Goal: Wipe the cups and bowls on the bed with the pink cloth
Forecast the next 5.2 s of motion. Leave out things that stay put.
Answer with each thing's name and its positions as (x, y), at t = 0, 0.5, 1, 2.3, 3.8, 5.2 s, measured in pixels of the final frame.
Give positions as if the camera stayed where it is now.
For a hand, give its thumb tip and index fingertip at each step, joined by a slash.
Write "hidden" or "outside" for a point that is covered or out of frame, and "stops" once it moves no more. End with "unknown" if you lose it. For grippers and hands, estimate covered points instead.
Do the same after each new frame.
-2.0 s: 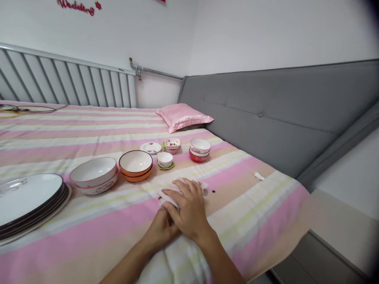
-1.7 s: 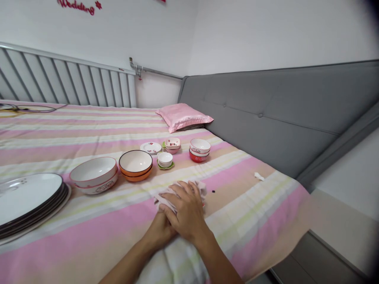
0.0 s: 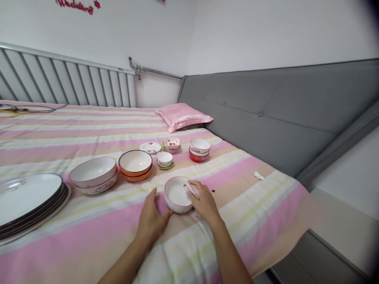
white floral bowl with red base: (178, 196) (177, 194) (164, 195) (164, 195) (165, 199) (169, 192)
pink cloth: (192, 192) (194, 194) (189, 198) (222, 194) (180, 206) (190, 199)
left hand: (170, 208)/(159, 188) (173, 201)/(167, 185) (160, 197)/(149, 181) (161, 197)/(150, 181) (168, 209)/(162, 182) (168, 194)/(162, 185)
right hand: (191, 192)/(189, 182) (192, 188)/(188, 180) (199, 181)/(193, 183) (256, 179)/(252, 167) (191, 183)/(183, 172) (177, 215)/(166, 207)

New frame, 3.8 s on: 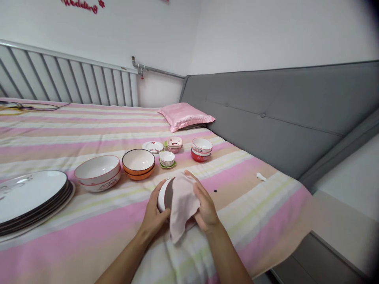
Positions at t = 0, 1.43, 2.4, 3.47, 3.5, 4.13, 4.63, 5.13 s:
white floral bowl with red base: (168, 197) (172, 190) (177, 189) (176, 190) (176, 190) (177, 189) (178, 189) (180, 186)
pink cloth: (183, 205) (193, 199) (193, 202) (191, 203) (191, 203) (192, 202) (189, 206) (187, 208)
left hand: (171, 207)/(165, 181) (171, 193)/(165, 184) (164, 192)/(167, 184) (168, 192)/(168, 183) (169, 192)/(168, 183) (171, 193)/(169, 182) (169, 192)/(165, 184) (170, 195)/(174, 187)
right hand: (195, 182)/(187, 172) (179, 214)/(169, 205) (173, 213)/(164, 197) (178, 213)/(175, 195) (178, 213)/(174, 196) (178, 212)/(169, 204) (180, 210)/(173, 197) (184, 203)/(178, 198)

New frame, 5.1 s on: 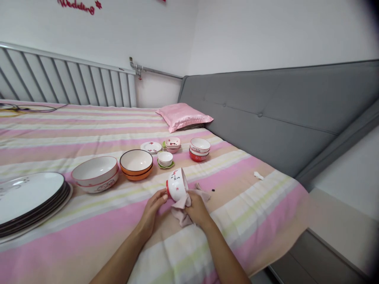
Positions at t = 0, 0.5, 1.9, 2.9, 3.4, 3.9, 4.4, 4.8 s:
white floral bowl with red base: (178, 186) (176, 187) (168, 192) (167, 195) (174, 205) (173, 208) (172, 209) (177, 205)
pink cloth: (185, 207) (182, 203) (196, 199) (192, 200) (192, 192) (184, 193) (185, 195) (190, 206)
left hand: (168, 195)/(172, 187) (163, 193)/(169, 185) (159, 194)/(163, 192) (154, 192)/(160, 186) (170, 200)/(170, 187) (175, 205)/(174, 189) (180, 213)/(178, 191) (177, 212)/(174, 190)
right hand: (182, 203)/(176, 198) (169, 203)/(169, 195) (181, 211)/(178, 183) (196, 190)/(194, 184) (199, 186)/(198, 178) (183, 201)/(171, 184) (179, 197)/(168, 196) (188, 193)/(181, 185)

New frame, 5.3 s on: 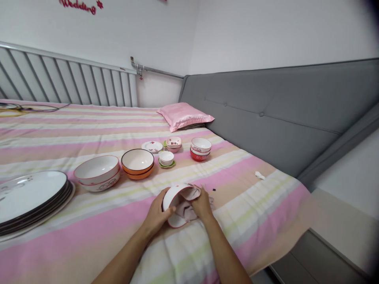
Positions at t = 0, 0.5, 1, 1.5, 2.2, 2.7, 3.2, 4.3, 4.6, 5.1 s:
white floral bowl with red base: (178, 204) (173, 202) (172, 202) (175, 199) (168, 203) (173, 199) stops
pink cloth: (189, 202) (187, 197) (185, 197) (191, 201) (182, 199) (191, 197) (189, 201) (200, 202) (211, 194) (207, 198)
left hand: (176, 206)/(174, 188) (179, 211)/(175, 186) (176, 208)/(173, 189) (174, 205)/(171, 188) (179, 211)/(172, 187) (174, 205)/(171, 188) (166, 194)/(164, 186) (163, 189)/(162, 185) stops
right hand: (189, 194)/(184, 185) (188, 193)/(182, 184) (183, 195)/(176, 184) (183, 192)/(182, 183) (184, 194)/(176, 184) (183, 195)/(180, 181) (183, 199)/(180, 187) (207, 185)/(205, 178) (230, 182)/(234, 176) (230, 175)/(230, 183)

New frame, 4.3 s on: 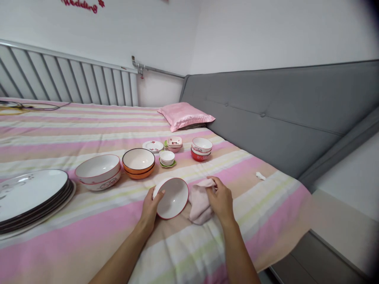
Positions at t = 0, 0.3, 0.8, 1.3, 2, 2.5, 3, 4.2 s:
white floral bowl with red base: (171, 198) (171, 198) (171, 198) (171, 198) (174, 195) (176, 194) (176, 192) (176, 184)
pink cloth: (201, 202) (212, 194) (208, 198) (225, 195) (211, 200) (209, 202) (202, 200) (204, 200)
left hand: (164, 188)/(163, 185) (164, 189)/(163, 185) (164, 189)/(163, 185) (164, 188)/(163, 184) (173, 201)/(168, 183) (174, 201)/(169, 183) (175, 199)/(168, 183) (173, 191)/(170, 183)
right hand: (208, 185)/(206, 178) (232, 183)/(235, 176) (232, 175)/(232, 183) (240, 178)/(238, 181) (184, 197)/(178, 189) (184, 204)/(175, 188) (174, 212)/(165, 205) (178, 204)/(174, 204)

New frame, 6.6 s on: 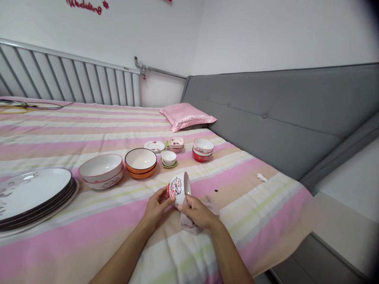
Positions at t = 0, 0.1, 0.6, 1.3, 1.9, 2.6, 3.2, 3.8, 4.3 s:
pink cloth: (197, 216) (197, 217) (208, 211) (191, 218) (201, 215) (190, 217) (199, 215) (190, 216) (196, 218)
left hand: (175, 196)/(174, 185) (174, 195)/(174, 185) (171, 190)/(173, 189) (175, 196)/(173, 186) (171, 191)/(172, 187) (174, 197)/(172, 189) (170, 190)/(171, 191) (175, 196)/(172, 187) (170, 191)/(168, 186)
right hand: (179, 207)/(175, 203) (180, 210)/(175, 206) (184, 207)/(179, 202) (182, 196)/(178, 191) (183, 209)/(175, 197) (182, 196)/(178, 189) (182, 209)/(176, 198) (183, 193)/(179, 188) (179, 211)/(174, 202)

